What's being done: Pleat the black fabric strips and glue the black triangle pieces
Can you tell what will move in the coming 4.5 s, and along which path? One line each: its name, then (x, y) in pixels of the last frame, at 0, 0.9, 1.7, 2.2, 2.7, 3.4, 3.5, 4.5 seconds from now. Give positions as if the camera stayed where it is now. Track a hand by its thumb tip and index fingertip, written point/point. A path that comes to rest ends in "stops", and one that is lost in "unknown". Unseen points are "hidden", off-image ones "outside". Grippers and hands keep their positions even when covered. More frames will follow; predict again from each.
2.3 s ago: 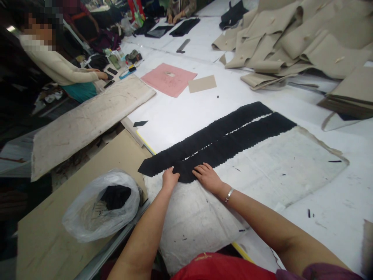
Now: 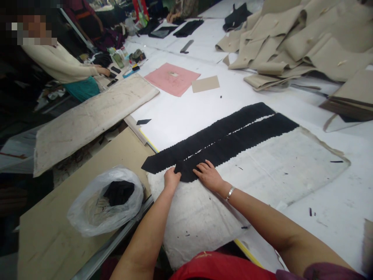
stack of black pointed fabric pieces: (184, 171) (182, 171) (181, 172) (181, 172) (179, 173) (178, 173) stops
left hand: (179, 173)/(179, 172) (178, 174)/(178, 172) (176, 174)/(177, 173) (176, 174)/(176, 172) (174, 175)/(174, 173) stops
right hand: (199, 175)/(193, 171) (196, 175)/(190, 172) (195, 175)/(190, 172) (193, 175)/(187, 172) (193, 175)/(187, 172) (191, 176)/(185, 171) stops

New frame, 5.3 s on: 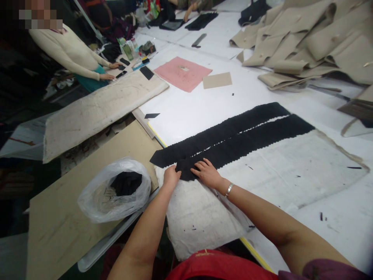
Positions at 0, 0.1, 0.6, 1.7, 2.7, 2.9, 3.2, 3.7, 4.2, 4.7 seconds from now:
right hand: (198, 174)/(191, 170) (198, 174)/(191, 170) (198, 174)/(191, 170) (196, 175)/(188, 171) (194, 175)/(186, 171) (193, 176)/(186, 172) (193, 176)/(186, 172) (193, 176)/(186, 172) (193, 176)/(186, 172) (189, 176)/(183, 173)

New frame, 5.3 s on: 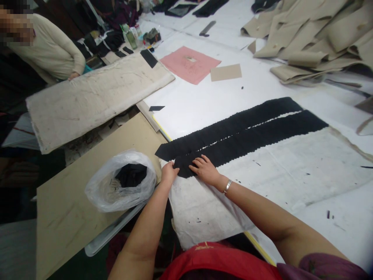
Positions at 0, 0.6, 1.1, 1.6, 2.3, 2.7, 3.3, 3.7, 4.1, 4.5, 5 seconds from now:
stack of black pointed fabric pieces: (182, 166) (181, 167) (179, 167) (178, 167) (176, 168) (176, 169) (175, 169) stops
right hand: (195, 170)/(190, 167) (193, 171)/(186, 167) (192, 171)/(186, 167) (192, 171)/(186, 167) (191, 171)/(186, 168) (191, 171)/(186, 168) (189, 171)/(182, 167) stops

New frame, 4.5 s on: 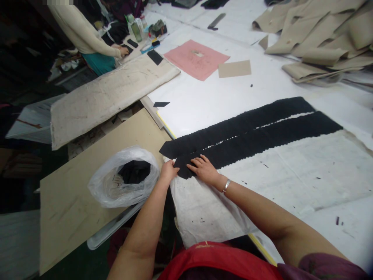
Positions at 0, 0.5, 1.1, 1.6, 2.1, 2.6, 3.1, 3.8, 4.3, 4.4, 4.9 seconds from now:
left hand: (178, 169)/(177, 167) (178, 169)/(176, 168) (178, 169)/(175, 169) (177, 170)/(174, 169) (176, 170)/(174, 170) (176, 169)/(173, 162) (185, 170)/(186, 164) (190, 169)/(188, 162) (181, 165)/(182, 161) (179, 166)/(182, 163) (166, 192)/(168, 187)
right hand: (194, 171)/(187, 166) (194, 171)/(187, 166) (193, 170)/(185, 165) (191, 170)/(184, 166) (191, 171)/(184, 166) (201, 164)/(192, 157) (204, 172)/(197, 166) (198, 160)/(194, 155) (206, 162)/(201, 155) (208, 166)/(202, 159) (224, 213)/(212, 207)

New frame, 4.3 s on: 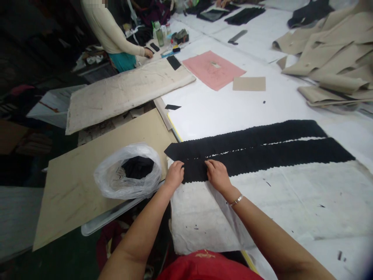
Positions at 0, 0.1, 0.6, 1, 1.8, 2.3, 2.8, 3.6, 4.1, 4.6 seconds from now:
small bunch of black pointed fabric pieces: hidden hidden hidden hidden (135, 166) (132, 184) (172, 204) (183, 199) (178, 179) (176, 179)
left hand: (183, 169)/(185, 165) (181, 169)/(184, 167) (165, 192)/(168, 187) (135, 176)/(134, 173) (131, 159)/(134, 157) (127, 184)/(134, 181) (168, 213)/(174, 209) (182, 194)/(182, 196) (176, 175)/(172, 177) (176, 173)/(175, 175)
right hand: (208, 170)/(204, 162) (210, 174)/(205, 167) (219, 223)/(208, 215) (215, 225)/(205, 217) (184, 216)/(180, 207) (143, 187)/(146, 182) (170, 201)/(171, 205) (179, 209)/(179, 199) (191, 214)/(188, 212) (193, 209)/(194, 209)

